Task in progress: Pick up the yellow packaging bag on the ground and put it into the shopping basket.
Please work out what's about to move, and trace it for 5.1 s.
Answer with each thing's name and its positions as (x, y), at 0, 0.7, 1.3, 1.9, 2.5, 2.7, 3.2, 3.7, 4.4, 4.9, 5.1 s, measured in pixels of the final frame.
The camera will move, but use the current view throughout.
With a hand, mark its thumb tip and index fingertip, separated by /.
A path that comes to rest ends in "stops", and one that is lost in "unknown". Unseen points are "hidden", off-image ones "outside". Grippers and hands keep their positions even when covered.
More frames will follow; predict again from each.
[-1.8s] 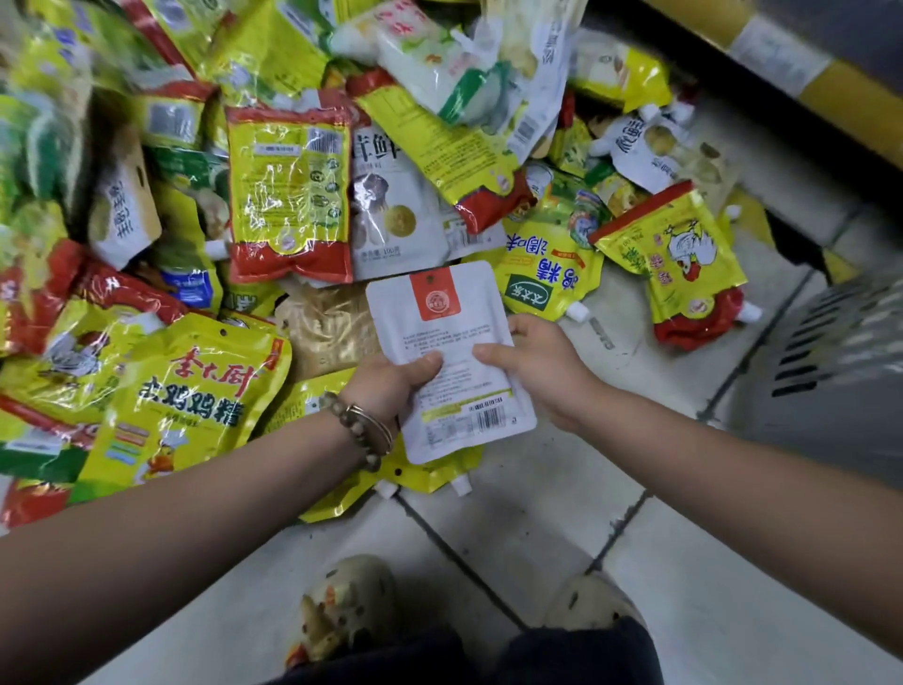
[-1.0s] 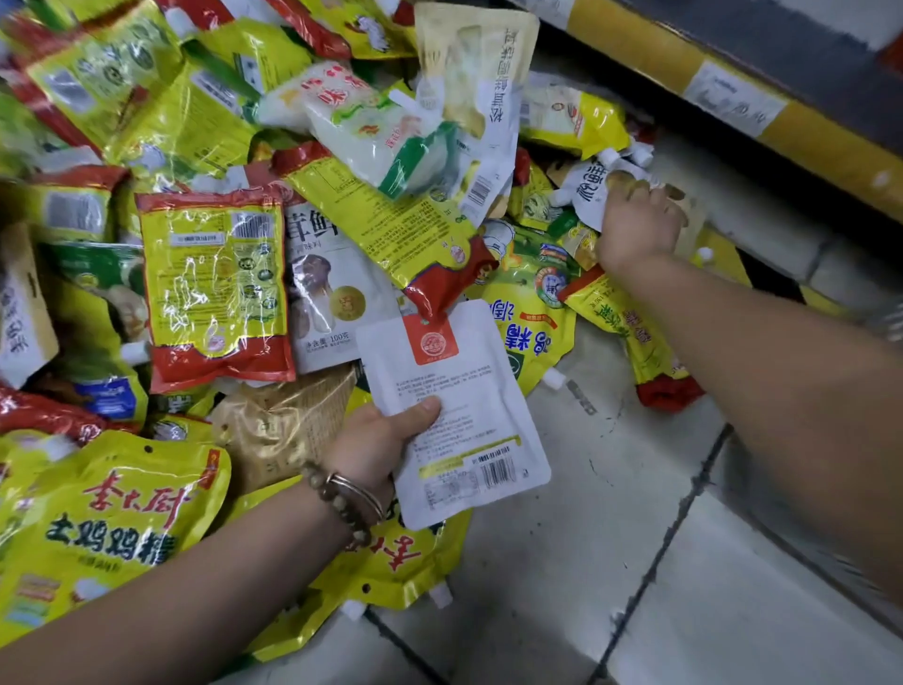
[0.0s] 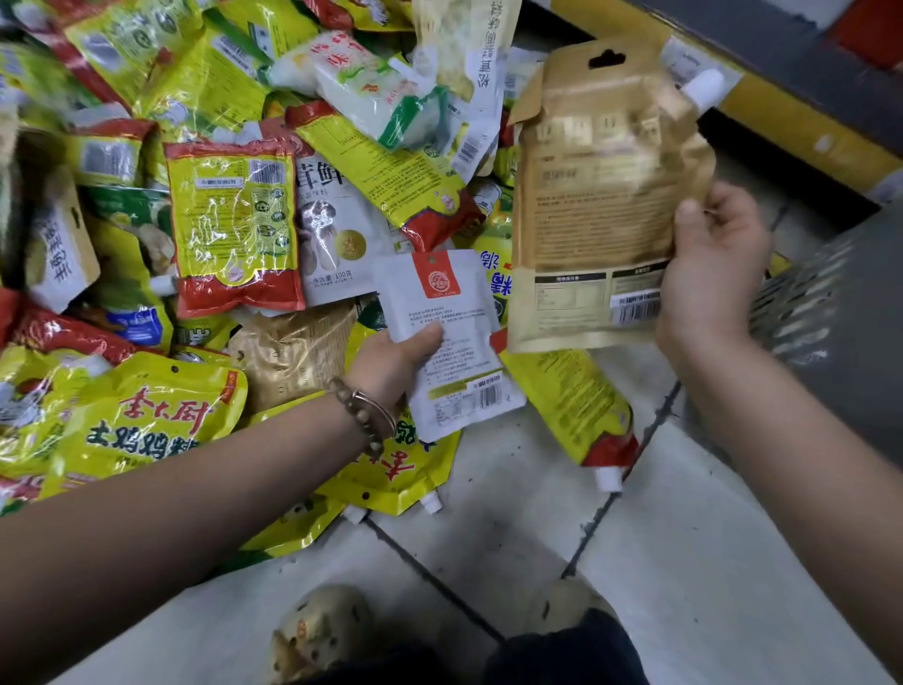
white pouch with red label: (449, 342) hidden hidden hidden hidden hidden outside outside outside outside outside
tan spouted pouch: (600, 198) (464, 346) (476, 307) (489, 285) hidden hidden outside outside outside outside outside
green and yellow pouch: (561, 204) (561, 204) (605, 219) (614, 208) hidden hidden outside outside outside stops
left hand: (442, 330)/(444, 323) (454, 329)/(455, 324) (465, 309)/(472, 299) (455, 265)/(479, 266) unknown
right hand: (689, 202)/(687, 185) (534, 260)/(531, 260) (586, 202)/(637, 171) (631, 183)/(662, 176) unknown

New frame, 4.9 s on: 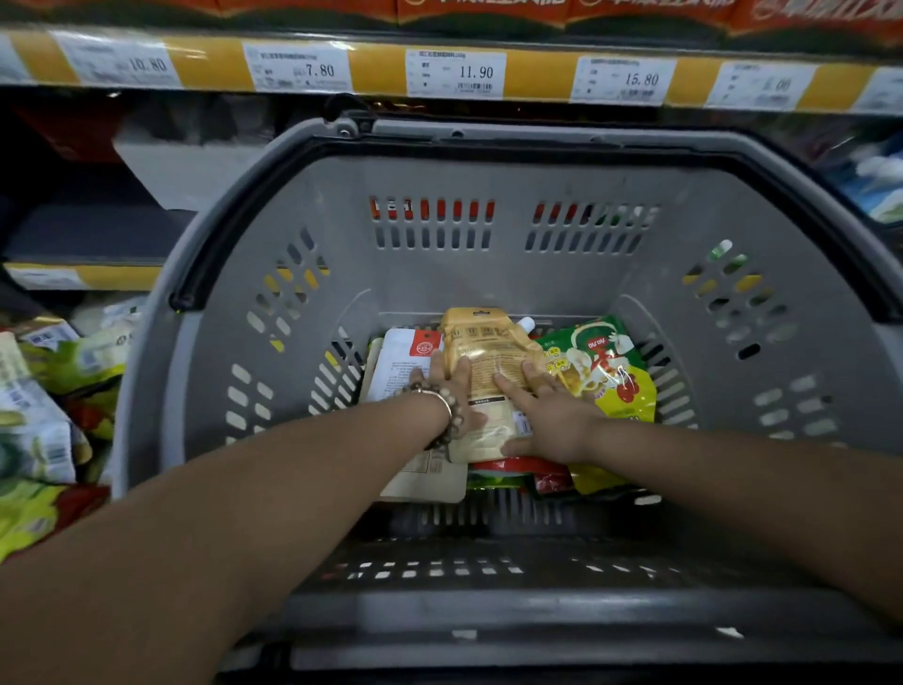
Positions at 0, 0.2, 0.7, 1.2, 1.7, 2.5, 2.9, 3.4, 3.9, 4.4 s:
yellow and red spouted pouch: (243, 594) (243, 594) (243, 594) (243, 594) (233, 599) (205, 604) (127, 669) outside outside outside
left hand: (486, 415)/(462, 354) (476, 378)/(458, 348) (162, 318)/(143, 224) outside (120, 662)/(117, 604) (144, 664)/(136, 650) outside/(98, 684) outside outside outside
right hand: (501, 444)/(496, 367) (511, 395)/(503, 335) (234, 326)/(227, 191) (9, 625)/(14, 543) (222, 606)/(243, 553) (200, 608)/(196, 585) (124, 675)/(114, 645) (155, 665)/(168, 668) outside/(121, 674) (87, 668)/(97, 640)

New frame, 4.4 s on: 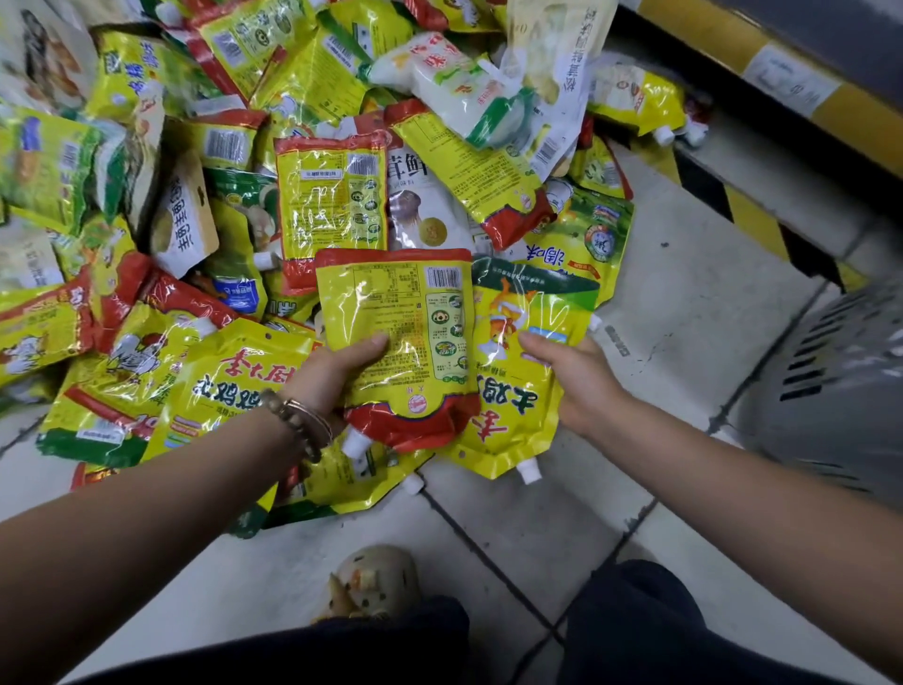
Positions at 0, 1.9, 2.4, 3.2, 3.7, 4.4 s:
yellow and red spouted pouch: (399, 346) outside outside outside outside hidden
yellow spouted pouch with green base: (515, 367) outside outside outside outside hidden
left hand: (397, 336)/(393, 342) outside outside outside unknown
right hand: (513, 341)/(516, 327) outside outside outside unknown

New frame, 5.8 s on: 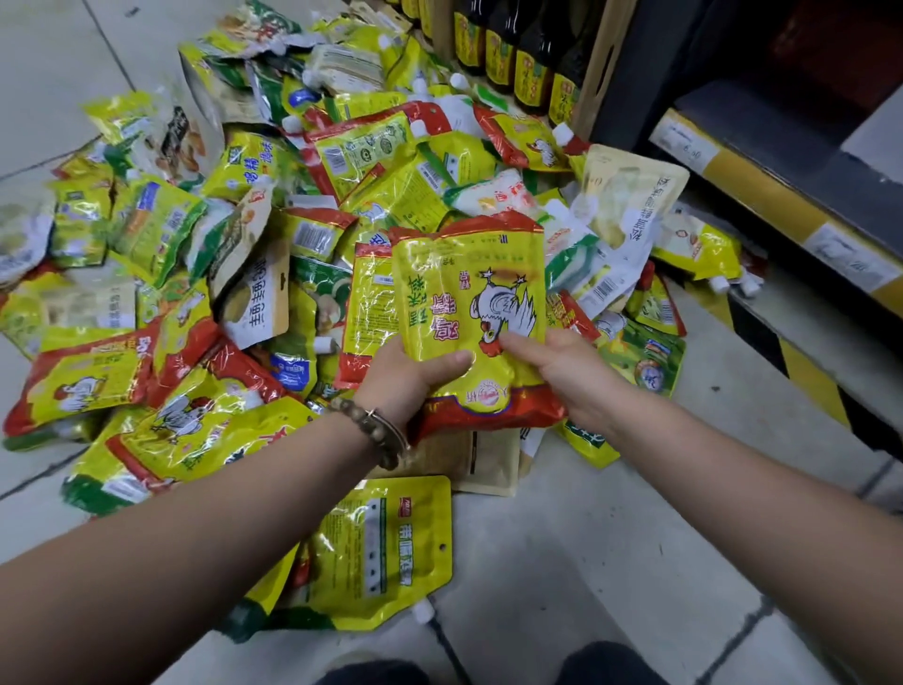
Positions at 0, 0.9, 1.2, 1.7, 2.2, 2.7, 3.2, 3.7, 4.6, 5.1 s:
yellow and red rooster bag: (473, 322) (365, 347) (366, 352) (394, 327) (540, 221) hidden outside outside outside outside
white mushroom pouch with red label: hidden (467, 315) (461, 320) (563, 288) outside hidden outside outside outside hidden
left hand: (479, 357)/(457, 340) (367, 366)/(346, 379) (366, 370)/(338, 377) (400, 343)/(362, 346) (559, 196)/(459, 213) unknown
right hand: (495, 336)/(490, 333) (482, 323)/(522, 307) (459, 315)/(475, 314) (585, 305)/(595, 281) (890, 226)/(902, 197) unknown

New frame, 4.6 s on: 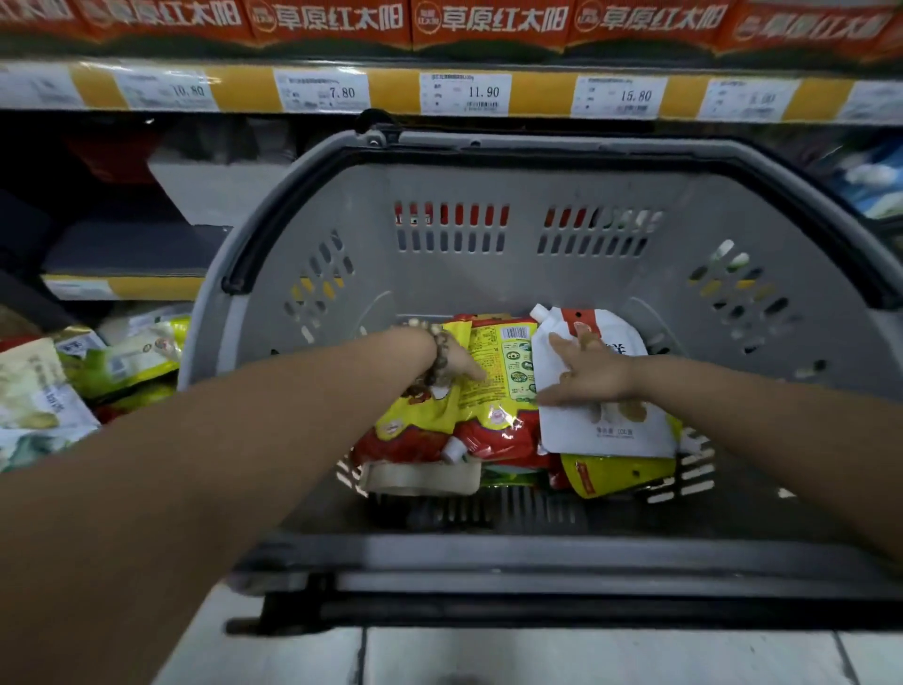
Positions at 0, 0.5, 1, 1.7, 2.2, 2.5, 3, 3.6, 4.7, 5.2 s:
white mushroom pouch with red label: (600, 384) (601, 427) stops
white pouch with red label: (40, 623) (40, 623) (40, 623) (25, 588) (33, 662) outside outside outside outside outside
red-bordered yellow 10g rooster bag: (79, 504) (79, 504) (79, 504) (79, 504) (79, 504) (79, 504) (41, 534) (33, 573) outside outside
left hand: (492, 376)/(445, 359) (249, 243)/(246, 144) outside outside outside outside outside outside outside outside
right hand: (531, 396)/(549, 325) (307, 309)/(294, 182) outside (1, 596)/(51, 549) (33, 658)/(11, 647) (45, 627)/(46, 620) (12, 544)/(91, 481) (32, 572)/(33, 561) outside outside

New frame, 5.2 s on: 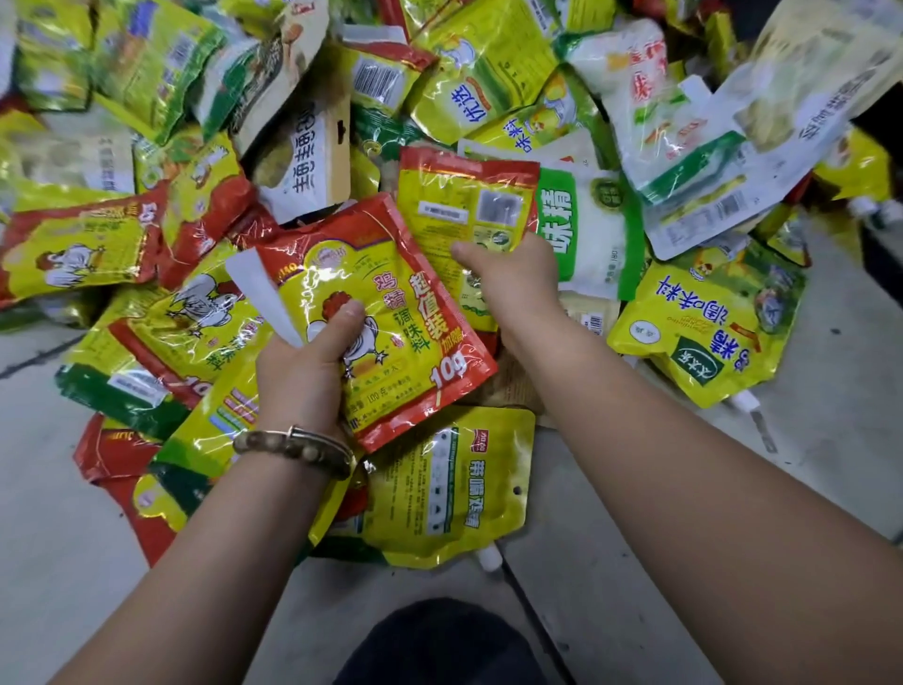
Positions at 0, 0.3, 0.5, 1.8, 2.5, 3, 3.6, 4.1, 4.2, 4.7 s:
white pouch with red label: (264, 294) (308, 271) (382, 224) hidden outside outside outside outside outside hidden
red-bordered yellow 10g rooster bag: (374, 322) (422, 318) (494, 289) hidden outside outside outside outside outside hidden
yellow bag with red ends and barcode: (463, 233) (580, 261) (714, 280) hidden outside outside outside outside hidden hidden
left hand: (372, 303)/(353, 307) (415, 295)/(393, 285) (468, 264)/(478, 261) unknown
right hand: (449, 240)/(476, 243) (573, 250)/(604, 213) (684, 255)/(730, 210) unknown

